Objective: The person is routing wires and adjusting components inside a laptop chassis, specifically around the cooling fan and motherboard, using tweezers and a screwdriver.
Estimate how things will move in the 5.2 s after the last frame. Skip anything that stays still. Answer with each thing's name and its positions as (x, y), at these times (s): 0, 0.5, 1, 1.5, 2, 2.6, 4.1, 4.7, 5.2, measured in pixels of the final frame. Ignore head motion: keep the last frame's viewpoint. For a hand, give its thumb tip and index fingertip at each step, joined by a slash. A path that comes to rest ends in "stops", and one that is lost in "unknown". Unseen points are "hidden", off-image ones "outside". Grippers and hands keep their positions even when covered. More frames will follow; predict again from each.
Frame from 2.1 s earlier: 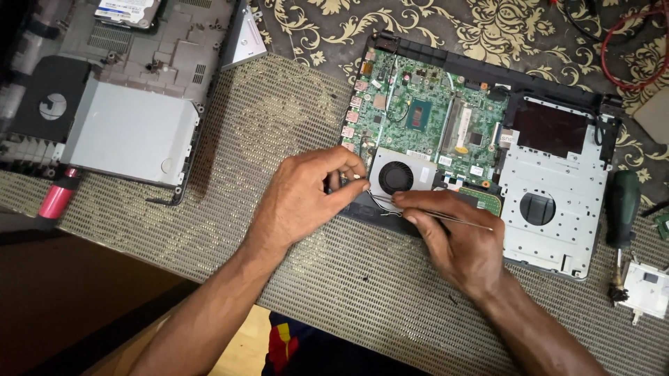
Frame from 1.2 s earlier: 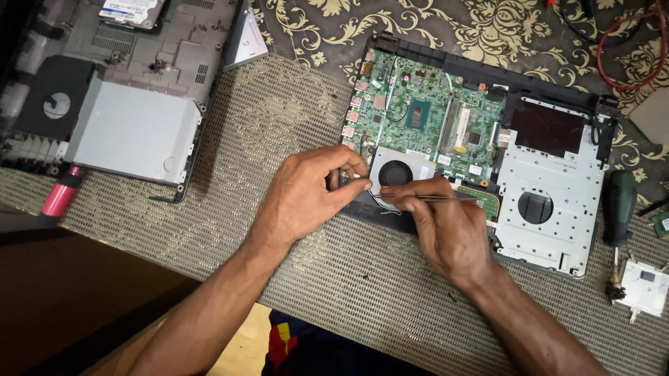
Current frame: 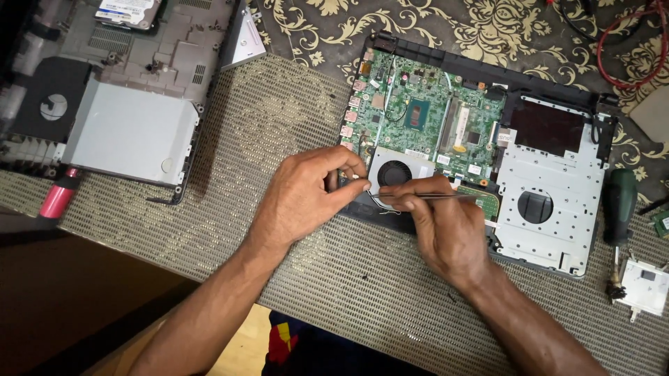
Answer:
metal tweezers: (423, 195) (411, 204) (413, 212) (472, 212) (439, 215) (427, 217) (438, 211) (426, 231) (447, 212)
left hand: (362, 185)/(363, 173) (358, 186)/(360, 173) (358, 179)/(361, 180) (361, 178)/(360, 171) (363, 182)/(363, 168) (354, 169)/(365, 157) (364, 170)/(369, 160) (364, 171)/(371, 161) (361, 207)/(372, 196)
right hand: (410, 194)/(402, 191) (389, 205)/(388, 199) (393, 208)/(386, 200) (443, 210)/(434, 205) (414, 212)/(408, 208) (411, 213)/(405, 207) (413, 206)/(407, 202) (399, 220)/(396, 212) (425, 212)/(419, 208)

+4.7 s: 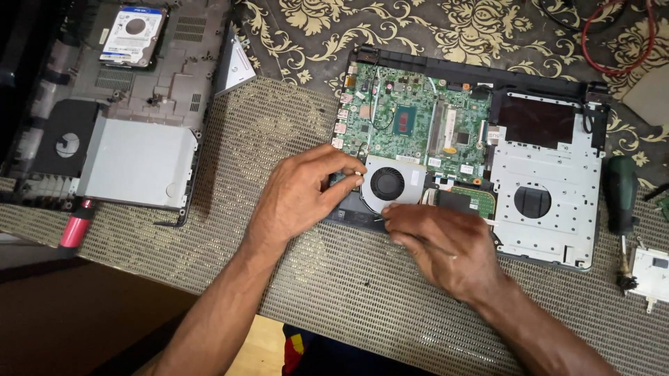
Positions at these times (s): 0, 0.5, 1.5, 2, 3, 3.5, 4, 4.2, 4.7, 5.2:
metal tweezers: (421, 238) (441, 218) (441, 230) (440, 227) (436, 223) (438, 233) (440, 252) (461, 271) (433, 261) (435, 263)
left hand: (357, 184)/(362, 174) (357, 219)/(366, 208) (376, 222)/(380, 220) (377, 225)/(382, 222) (369, 226)/(369, 200) (369, 225)/(370, 198) (371, 227)/(368, 199) (365, 228)/(365, 196) (352, 217)/(334, 176) (352, 218)/(337, 185)
right hand: (394, 230)/(390, 222) (420, 220)/(413, 216) (419, 225)/(407, 218) (419, 220)/(408, 214) (411, 222)/(406, 218) (408, 227)/(401, 223) (413, 248)/(417, 239) (424, 259)/(437, 255) (402, 250)/(415, 248) (402, 249)/(413, 248)

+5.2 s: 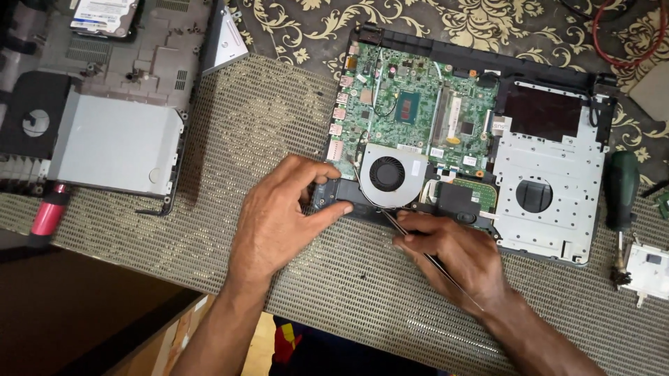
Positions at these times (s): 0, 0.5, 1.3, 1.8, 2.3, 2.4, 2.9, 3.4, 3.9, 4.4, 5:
metal tweezers: (433, 260) (432, 260) (434, 253) (431, 254) (434, 253) (433, 253) (425, 241) (465, 238) (538, 202) (543, 197) (537, 194)
thin black and white wire bundle: (363, 191) (361, 190) (359, 190) (361, 189) (361, 189) (360, 189) (361, 188) (359, 186) (359, 186) (354, 176) (353, 178)
left hand: (347, 211)/(332, 177) (347, 211)/(333, 176) (348, 211)/(334, 177) (348, 211)/(333, 177) (349, 212)/(334, 177) (348, 212)/(334, 176) (348, 211)/(334, 177) (344, 204)/(337, 176) (337, 159)/(362, 146) (341, 147)/(362, 126) (350, 145)/(358, 133)
right hand: (399, 245)/(410, 244) (402, 246)/(413, 244) (403, 246)/(411, 241) (400, 246)/(407, 239) (405, 243)/(413, 240) (404, 241)/(412, 240) (399, 240)/(408, 235) (427, 230)/(431, 222) (509, 184)/(498, 176) (513, 183)/(505, 174) (504, 184)/(498, 177)

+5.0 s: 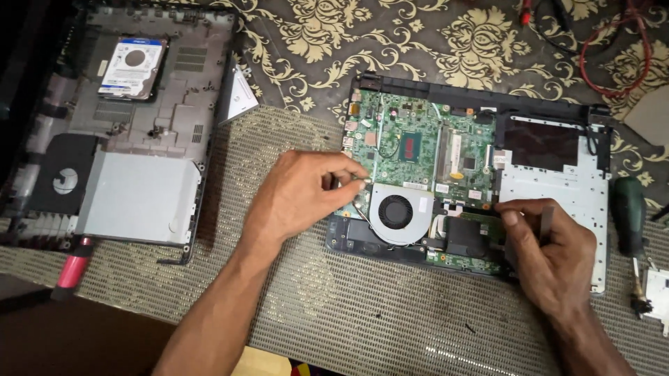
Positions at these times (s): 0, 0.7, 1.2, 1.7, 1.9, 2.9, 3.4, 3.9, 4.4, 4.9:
metal tweezers: (546, 226) (534, 227) (525, 231) (520, 232) (521, 232) (604, 219) (603, 219) (494, 178) (423, 165) (425, 159)
left hand: (359, 187)/(365, 175) (359, 188)/(368, 179) (368, 180)/(370, 169) (360, 181)/(370, 171) (365, 186)/(370, 176) (363, 194)/(370, 184) (373, 191)/(371, 174) (345, 195)/(359, 179) (352, 198)/(359, 187) (354, 197)/(361, 177)
right hand: (512, 216)/(505, 208) (505, 219)/(500, 211) (497, 224)/(493, 214) (494, 224)/(489, 215) (493, 224)/(489, 217) (601, 208)/(554, 201) (566, 213)/(554, 196) (466, 198)/(464, 177) (407, 187)/(399, 170) (411, 176)/(404, 167)

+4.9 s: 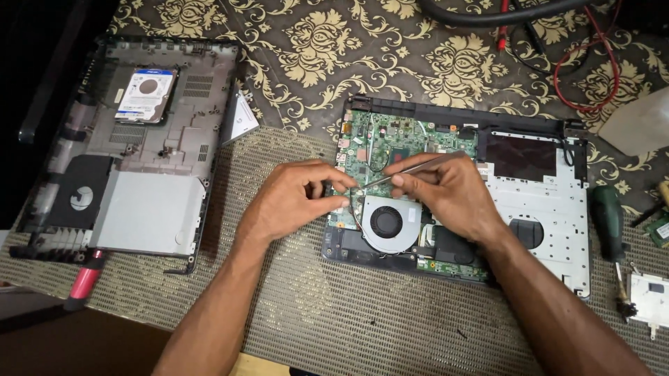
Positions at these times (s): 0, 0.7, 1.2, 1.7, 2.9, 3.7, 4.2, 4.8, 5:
metal tweezers: (410, 169) (414, 172) (416, 172) (415, 175) (414, 176) (419, 171) (420, 172) (422, 171) (425, 177)
left hand: (346, 205)/(352, 187) (345, 204)/(349, 187) (334, 207)/(337, 171) (336, 212)/(336, 174) (349, 209)/(351, 196) (346, 227)/(355, 211) (354, 215)/(358, 208) stops

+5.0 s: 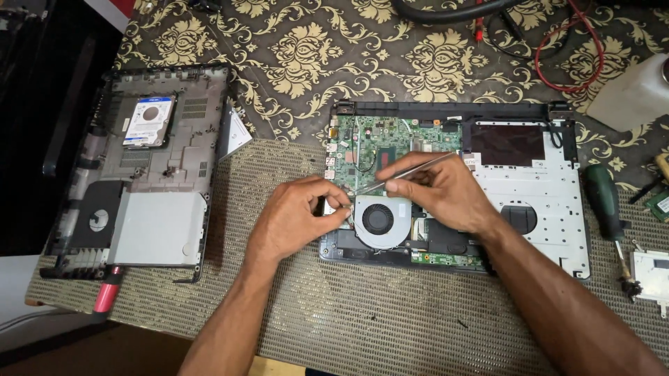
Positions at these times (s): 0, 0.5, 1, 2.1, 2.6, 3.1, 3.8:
metal tweezers: (408, 172) (404, 194) (405, 192) (371, 219) (365, 216) (436, 175) (407, 195)
thin black and white wire bundle: (352, 219) (352, 223) (351, 223) (352, 233) (350, 222) (349, 229) (350, 227)
right hand: (392, 189)/(382, 178) (391, 211)/(378, 200) (392, 208)/(379, 197) (361, 251)/(369, 238) (359, 225)/(359, 232) (409, 182)/(394, 165) (394, 210)/(376, 194)

